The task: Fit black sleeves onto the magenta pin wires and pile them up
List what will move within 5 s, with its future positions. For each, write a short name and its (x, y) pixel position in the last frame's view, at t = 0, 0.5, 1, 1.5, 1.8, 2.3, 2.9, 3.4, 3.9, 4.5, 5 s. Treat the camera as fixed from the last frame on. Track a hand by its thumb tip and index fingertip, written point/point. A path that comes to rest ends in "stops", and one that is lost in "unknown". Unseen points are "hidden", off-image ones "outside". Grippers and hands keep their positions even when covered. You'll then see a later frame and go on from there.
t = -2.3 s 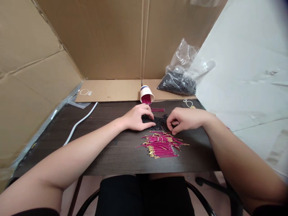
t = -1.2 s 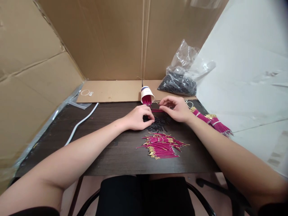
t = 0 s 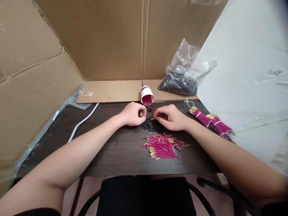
left hand: (142, 118)/(143, 119) (143, 119)/(145, 119) (143, 119)/(144, 119) (143, 119)/(145, 119) (144, 119)/(145, 119) (147, 118)/(146, 118) (147, 118)/(147, 117) (147, 118)/(147, 118) (148, 118)/(147, 118) (149, 115)/(148, 116) (150, 114)/(148, 115)

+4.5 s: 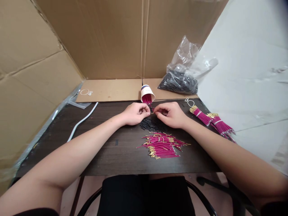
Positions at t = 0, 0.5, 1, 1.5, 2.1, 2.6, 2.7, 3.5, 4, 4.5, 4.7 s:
magenta wire with gold pin: hidden hidden hidden hidden hidden hidden hidden (167, 134) (166, 126) (162, 103) (165, 108)
left hand: (149, 115)/(148, 116) (150, 113)/(148, 114) (150, 113)/(149, 115) (150, 113)/(149, 114) (147, 113)/(148, 109) (146, 115)/(147, 110) (146, 115)/(147, 110) (152, 120)/(153, 119) (153, 120)/(153, 120) (149, 120)/(152, 119) (150, 120)/(152, 119)
right hand: (158, 114)/(155, 115) (155, 115)/(155, 115) (155, 114)/(154, 115) (155, 114)/(154, 115) (159, 112)/(157, 113) (159, 113)/(159, 113) (160, 112)/(159, 112) (165, 134)/(169, 136) (160, 123)/(166, 122) (162, 102)/(162, 105) (164, 108)/(167, 110)

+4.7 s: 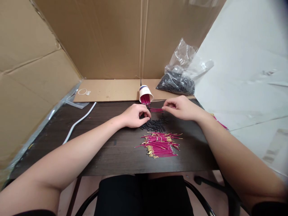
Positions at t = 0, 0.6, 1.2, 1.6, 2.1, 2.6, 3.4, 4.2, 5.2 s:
magenta wire with gold pin: (163, 109) (160, 114) (160, 114) (159, 114) (157, 115) (157, 115) (154, 113) (155, 109) (155, 110)
small black sleeve: hidden hidden (150, 117) (153, 117) (153, 116) (153, 116) (152, 113) (151, 108) (152, 110)
left hand: (148, 120)/(150, 119) (148, 120)/(150, 120) (150, 118)/(150, 119) (153, 118)/(152, 118) (153, 118)/(153, 117) (152, 117)/(151, 118) (153, 114)/(152, 115) (151, 109)/(151, 110) (152, 111)/(151, 112)
right hand: (162, 108)/(165, 110) (162, 116)/(162, 117) (162, 115)/(162, 116) (159, 117)/(161, 119) (158, 116)/(159, 117) (158, 117)/(159, 118) (155, 115)/(155, 115) (156, 109)/(156, 112) (156, 111)/(156, 111)

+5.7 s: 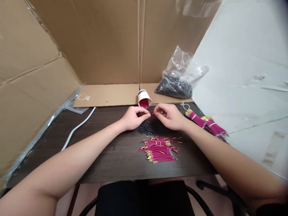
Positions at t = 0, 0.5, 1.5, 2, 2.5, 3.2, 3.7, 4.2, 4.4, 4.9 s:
left hand: (151, 116)/(150, 116) (151, 116)/(150, 117) (149, 117)/(147, 119) (143, 117)/(143, 112) (142, 115)/(143, 113) (142, 116)/(144, 114) (151, 117)/(150, 118) (150, 117)/(149, 120) (149, 116)/(148, 117) (149, 116)/(148, 118)
right hand: (156, 115)/(156, 116) (155, 115)/(155, 117) (158, 115)/(158, 116) (158, 112)/(158, 113) (173, 103)/(172, 104) (181, 109)/(181, 110) (155, 116)/(155, 118) (155, 124)/(157, 121) (153, 135)/(156, 135) (150, 136)/(156, 138)

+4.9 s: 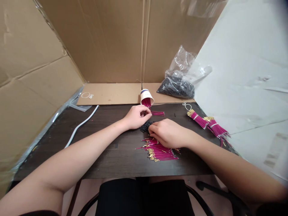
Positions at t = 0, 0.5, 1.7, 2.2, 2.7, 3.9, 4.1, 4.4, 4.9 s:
magenta wire with gold pin: (151, 136) (158, 111) (156, 113) stops
left hand: (151, 115)/(150, 117) (150, 113)/(150, 114) (152, 115)/(151, 117) (152, 116)/(151, 118) (152, 117)/(151, 118) (150, 115)/(148, 117) (146, 116)/(147, 114) (143, 115)/(144, 114) (145, 118)/(147, 117)
right hand: (152, 134)/(157, 136) (160, 111)/(160, 112) (160, 115)/(160, 114) (159, 115)/(158, 115) (160, 115)/(158, 115) (160, 113)/(161, 114) (160, 112)/(161, 113) (159, 112)/(159, 114) (164, 116)/(167, 116)

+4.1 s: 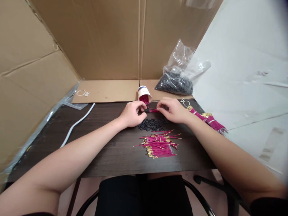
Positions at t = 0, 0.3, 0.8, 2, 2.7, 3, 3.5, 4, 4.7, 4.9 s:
magenta wire with gold pin: hidden hidden hidden (165, 132) (162, 119) (157, 99) (156, 108) (156, 111) (155, 112) (154, 112)
left hand: (144, 114)/(145, 111) (141, 113)/(142, 111) (143, 116)/(145, 114) (152, 123)/(154, 122) (150, 122)/(151, 123) (150, 121)/(150, 122) (149, 113)/(148, 114) stops
right hand: (158, 109)/(159, 110) (157, 109)/(157, 111) (162, 113)/(166, 114) (168, 132)/(169, 134) (164, 121)/(165, 122) (163, 106)/(157, 106) (159, 109)/(156, 110) (159, 113)/(157, 115) (156, 113)/(156, 118) (155, 113)/(157, 118)

